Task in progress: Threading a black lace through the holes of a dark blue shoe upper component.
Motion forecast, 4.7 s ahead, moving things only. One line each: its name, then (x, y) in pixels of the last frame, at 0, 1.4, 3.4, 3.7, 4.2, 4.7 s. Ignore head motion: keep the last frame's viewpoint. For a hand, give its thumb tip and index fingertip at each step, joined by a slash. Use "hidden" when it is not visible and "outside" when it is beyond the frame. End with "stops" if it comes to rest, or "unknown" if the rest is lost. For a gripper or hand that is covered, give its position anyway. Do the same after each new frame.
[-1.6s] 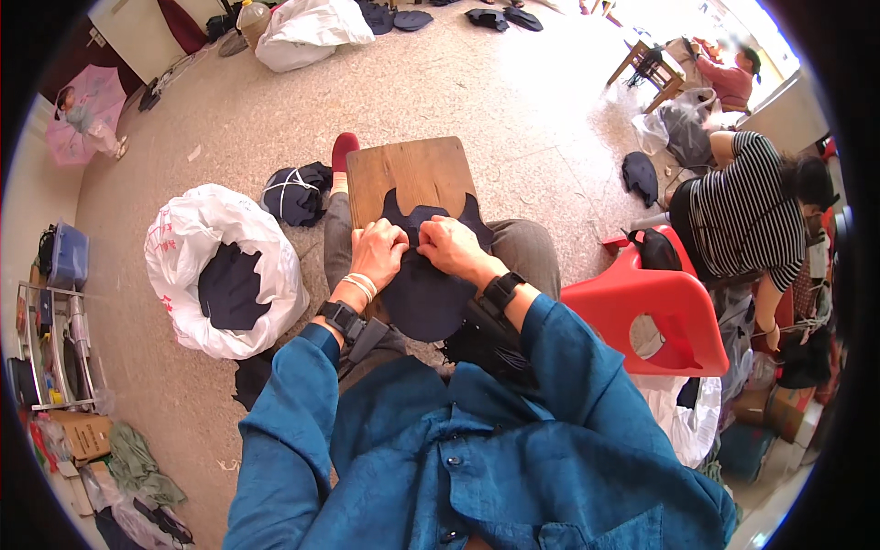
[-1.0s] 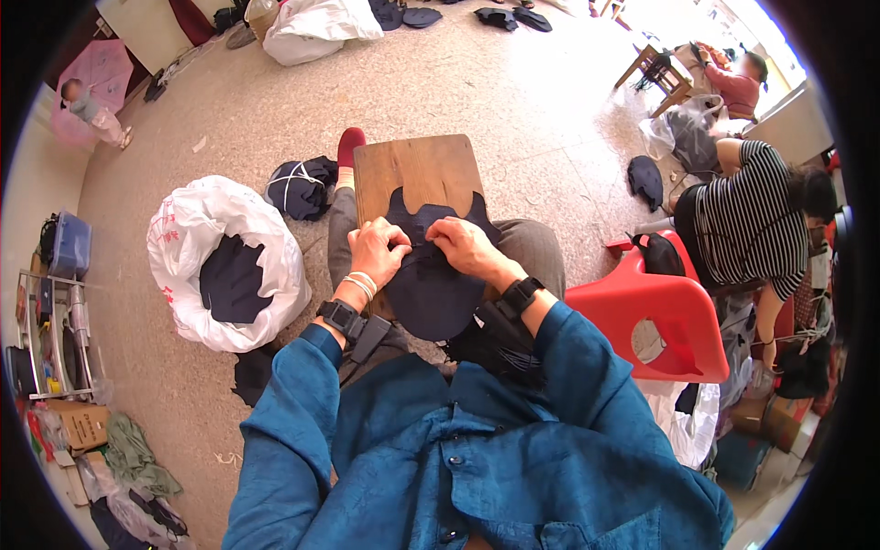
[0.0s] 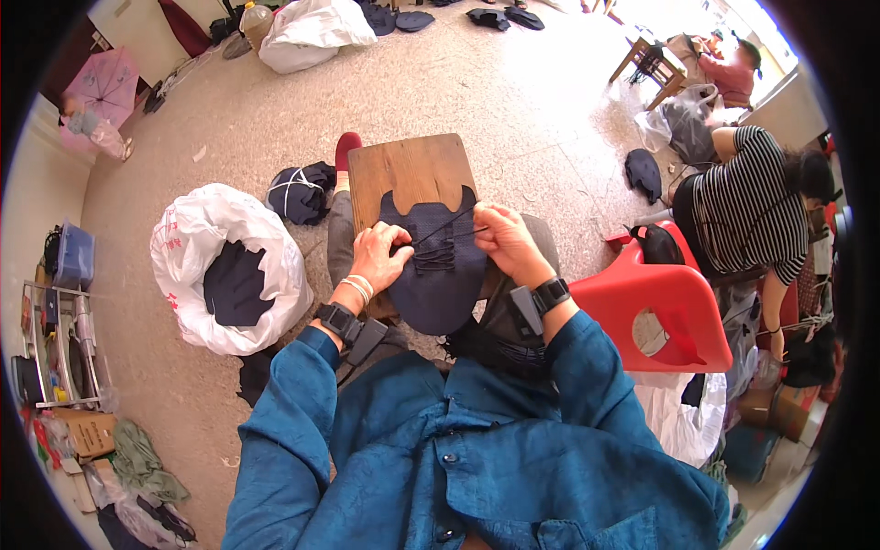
left hand: (408, 250)/(404, 242) (448, 213)/(450, 207) (404, 234)/(399, 219) (412, 232)/(409, 220) (404, 244)/(403, 235) (409, 252)/(409, 245)
right hand: (477, 210)/(482, 216) (438, 219)/(433, 214) (458, 224)/(463, 227) (460, 219)/(459, 222) (484, 210)/(481, 199) (483, 252)/(475, 246)

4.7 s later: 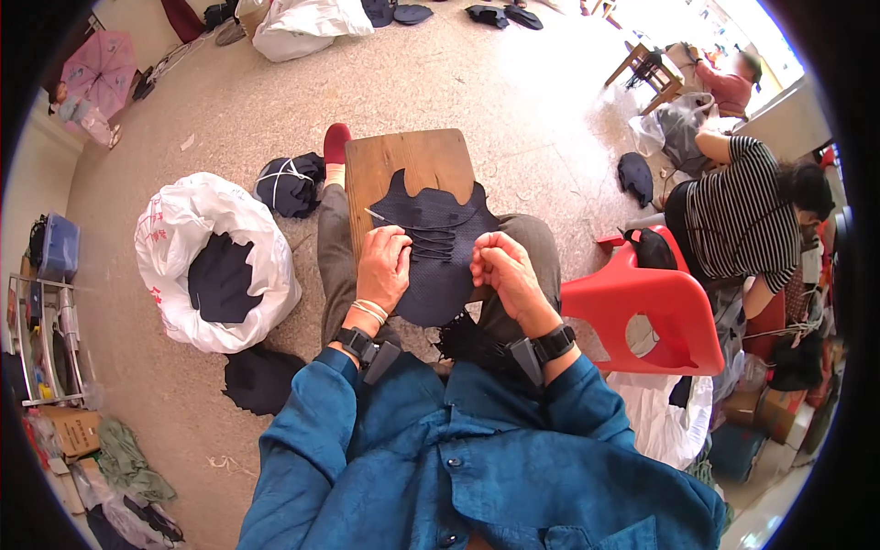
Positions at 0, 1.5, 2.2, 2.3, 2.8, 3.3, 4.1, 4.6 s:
black lace: (432, 242) (414, 236) (424, 239) (424, 240) (431, 239) stops
left hand: (407, 249)/(408, 242) (408, 247)/(403, 224) (408, 247)/(402, 225) (408, 247)/(403, 225) (405, 246)/(405, 227) (404, 247)/(402, 237) (427, 249)/(421, 247) (413, 251)/(408, 247)
right hand: (484, 251)/(477, 246) (426, 238)/(430, 236) (442, 259)/(443, 255) (444, 261)/(445, 257) (465, 249)/(462, 247) (458, 252)/(456, 251) (462, 241)/(458, 238) (456, 242)/(455, 240)

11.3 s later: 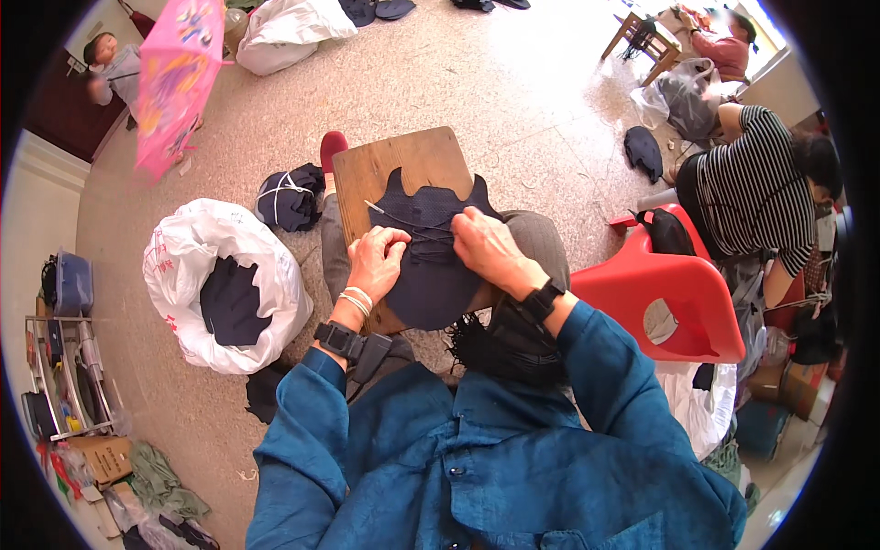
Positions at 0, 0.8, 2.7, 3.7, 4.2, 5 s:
left hand: (401, 244)/(404, 241) (432, 226)/(432, 224) (380, 197)/(373, 198) (375, 206)/(360, 199) (366, 208)/(362, 199) (426, 238)/(427, 226)
right hand: (458, 236)/(462, 233) (462, 230)/(459, 224) (463, 231)/(460, 225) (461, 234)/(458, 227) (460, 234)/(457, 228) (439, 226)/(436, 228)

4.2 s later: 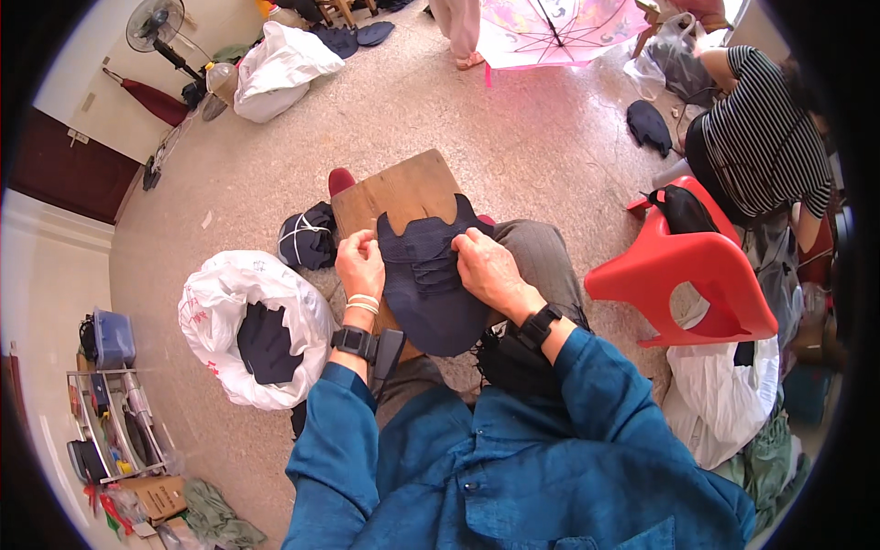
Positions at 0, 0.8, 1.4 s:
left hand: (373, 242)/(368, 234) (429, 264)/(427, 253) (431, 269)/(431, 265)
right hand: (464, 254)/(461, 248) (439, 251)/(438, 253) (437, 256)/(433, 263)

